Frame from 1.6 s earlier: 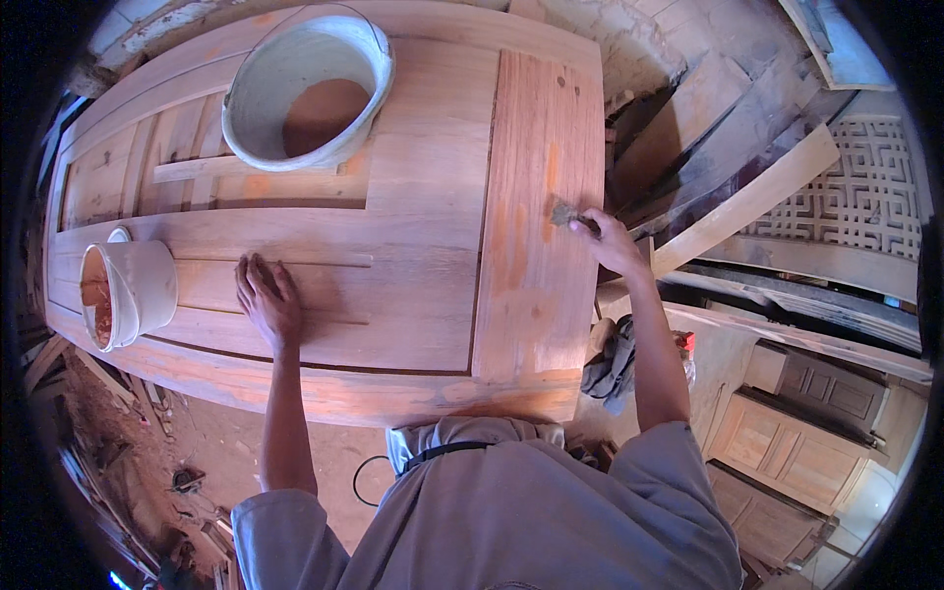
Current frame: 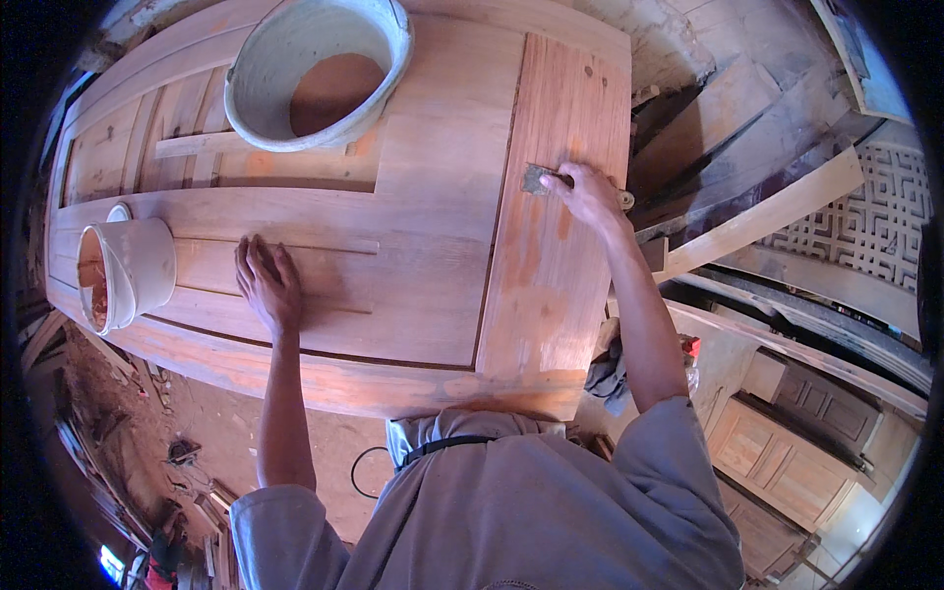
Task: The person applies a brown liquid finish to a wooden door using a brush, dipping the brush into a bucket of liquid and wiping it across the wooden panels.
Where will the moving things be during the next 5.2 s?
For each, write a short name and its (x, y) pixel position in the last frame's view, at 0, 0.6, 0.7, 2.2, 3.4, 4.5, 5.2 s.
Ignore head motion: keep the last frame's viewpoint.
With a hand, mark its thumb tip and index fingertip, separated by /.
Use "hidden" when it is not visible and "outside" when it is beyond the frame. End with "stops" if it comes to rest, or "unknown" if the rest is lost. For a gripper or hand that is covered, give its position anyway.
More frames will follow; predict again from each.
putty knife with wooden handle: (563, 181) (565, 167) (565, 163) (558, 149) (577, 386) (497, 416) (507, 438)
right hand: (544, 179)/(560, 182) (544, 164)/(565, 166) (547, 161)/(568, 164) (550, 145)/(550, 136) (577, 379)/(570, 376) (500, 412)/(486, 414) (505, 439)/(494, 437)

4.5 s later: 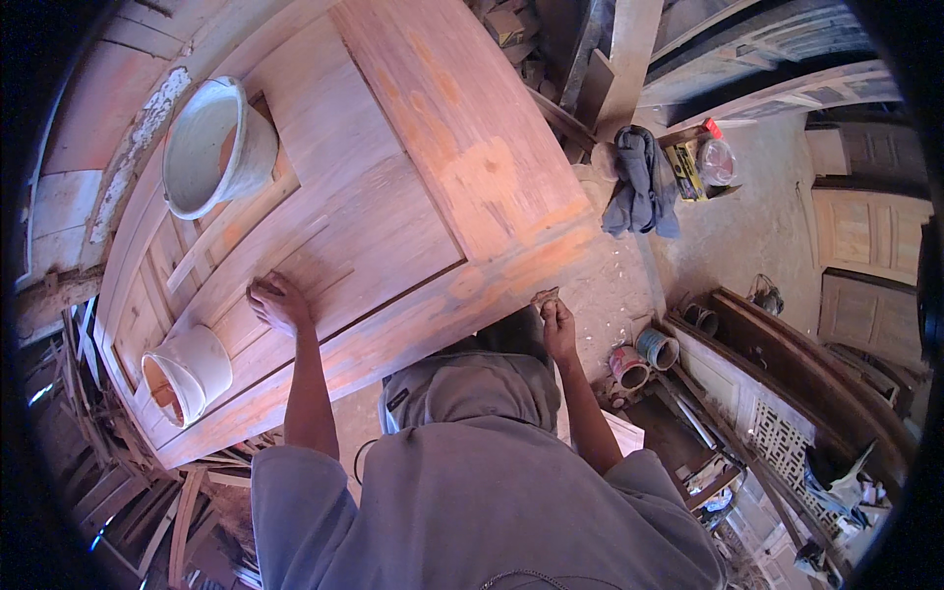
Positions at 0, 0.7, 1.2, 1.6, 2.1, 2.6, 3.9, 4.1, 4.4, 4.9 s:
putty knife with wooden handle: (549, 305) (567, 321) (544, 297) (549, 301) (595, 309) (599, 294) (586, 281) (554, 296) (425, 314) (148, 386)
left hand: (272, 274)/(253, 281) (272, 272)/(253, 280) (270, 274)/(252, 281) (270, 272)/(252, 280) (272, 273)/(252, 278) (273, 271)/(253, 279) (270, 293)/(251, 294) (283, 339)/(267, 339) (291, 424)/(289, 420) (275, 435)/(285, 424)
right hand: (548, 299)/(540, 311) (564, 322)/(555, 328) (543, 294)/(540, 311) (548, 296)/(543, 309) (592, 307)/(582, 313) (593, 301)/(599, 300) (578, 282)/(594, 278) (547, 296)/(564, 288) (431, 318)/(436, 307) (174, 394)/(156, 385)

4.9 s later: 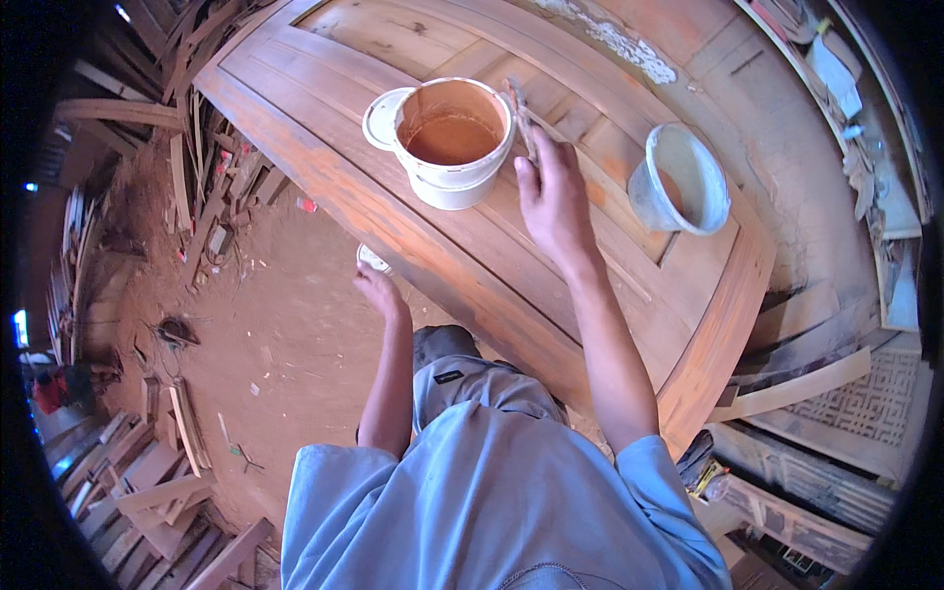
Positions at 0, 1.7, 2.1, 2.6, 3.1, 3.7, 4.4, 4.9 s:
putty knife with wooden handle: (525, 125) (504, 140) (466, 117) (494, 129) (529, 146) (622, 343) (690, 404) (699, 388)
left hand: (358, 263)/(363, 266) (383, 241)/(377, 258) (387, 239)/(377, 257) (389, 241)/(376, 261) (383, 237)/(372, 257) (376, 223)/(375, 242) (442, 337)/(435, 334) (476, 332)/(469, 329)
right hand: (523, 172)/(527, 139) (511, 130)/(504, 140) (473, 123)/(474, 124) (443, 145)/(447, 148) (545, 140)/(531, 146) (630, 355)/(622, 338) (693, 402)/(692, 405) (696, 384)/(703, 376)

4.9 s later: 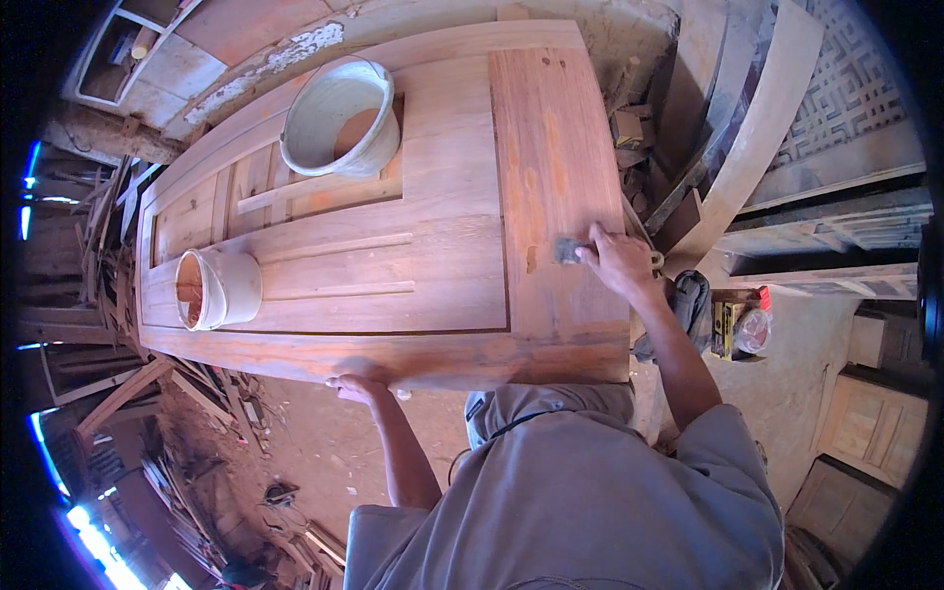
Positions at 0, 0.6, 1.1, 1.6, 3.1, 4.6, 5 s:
putty knife with wooden handle: (593, 254) (561, 284) (563, 348) (578, 354) (565, 333) (618, 343) (605, 352)
left hand: (326, 379)/(345, 372) (327, 370)/(345, 385) stops
right hand: (579, 254)/(588, 235) (562, 298)/(558, 287) (570, 369)/(563, 339) (584, 369)/(565, 351) (570, 351)/(550, 340) (621, 360)/(612, 339) (604, 370)/(602, 344)

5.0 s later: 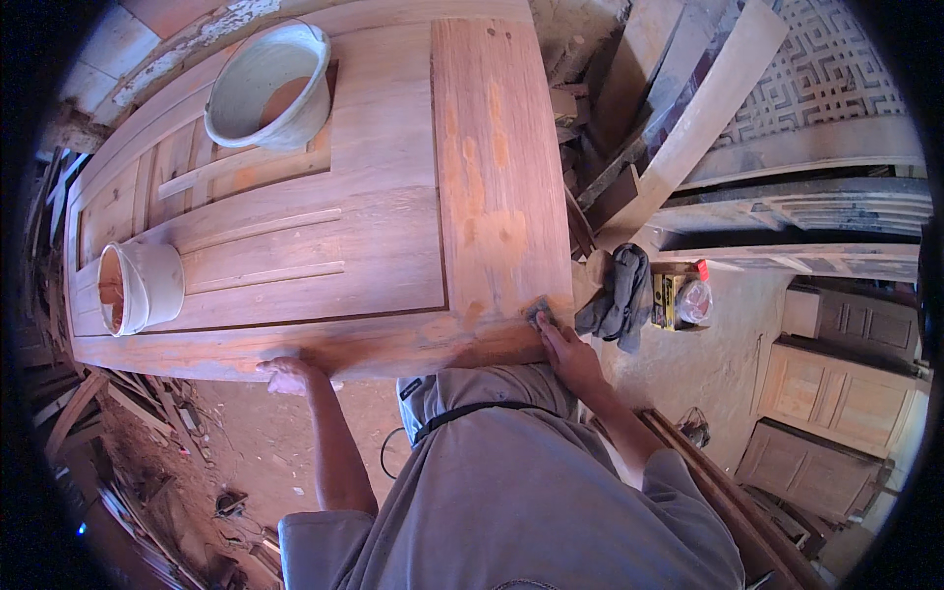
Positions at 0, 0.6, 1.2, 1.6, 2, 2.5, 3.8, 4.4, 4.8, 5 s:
putty knife with wooden handle: (547, 326) (569, 316) (573, 335) (586, 325) (594, 329) (525, 360) (583, 364) (473, 343) (466, 342) (478, 337)
left hand: (255, 363)/(277, 385) (258, 362)/(275, 380) (255, 363)/(276, 381) (258, 362)/(279, 379) (253, 364)/(270, 383) (252, 348)/(264, 367) (341, 385)/(344, 380) (343, 393)/(346, 390) (340, 395)/(336, 393) (337, 396)/(335, 394)
right hand: (547, 345)/(543, 318) (573, 335)/(563, 312) (579, 309)/(563, 318) (595, 295)/(580, 310) (595, 332)/(587, 346) (524, 358)/(519, 363) (578, 363)/(581, 370) (481, 363)/(475, 335) (472, 365)/(461, 336) (483, 363)/(469, 332)

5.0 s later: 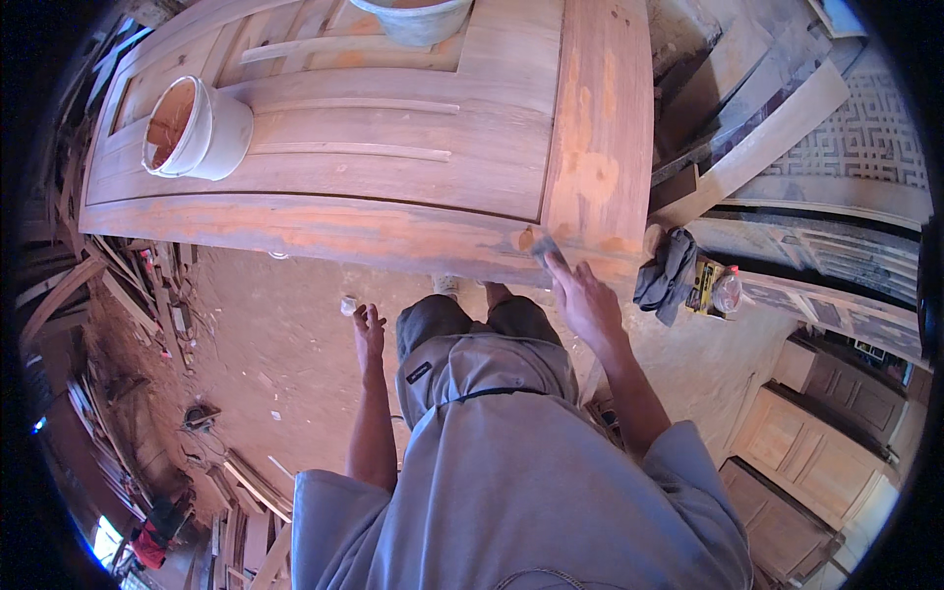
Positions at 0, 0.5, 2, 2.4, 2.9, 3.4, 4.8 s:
putty knife with wooden handle: (556, 260) (555, 259) (521, 284) (465, 295) (473, 283) (475, 339) (363, 235)
left hand: (370, 305)/(364, 305) (382, 314)/(378, 316) (404, 277)/(397, 270) (325, 311)/(325, 308) (298, 333)/(301, 330) (306, 327)/(309, 326) (299, 296)/(303, 295)
right hand: (555, 286)/(549, 253) (560, 281)/(543, 252) (518, 293)/(522, 292) (457, 302)/(470, 294) (470, 281)/(460, 292) (488, 318)/(472, 331) (367, 254)/(363, 244)

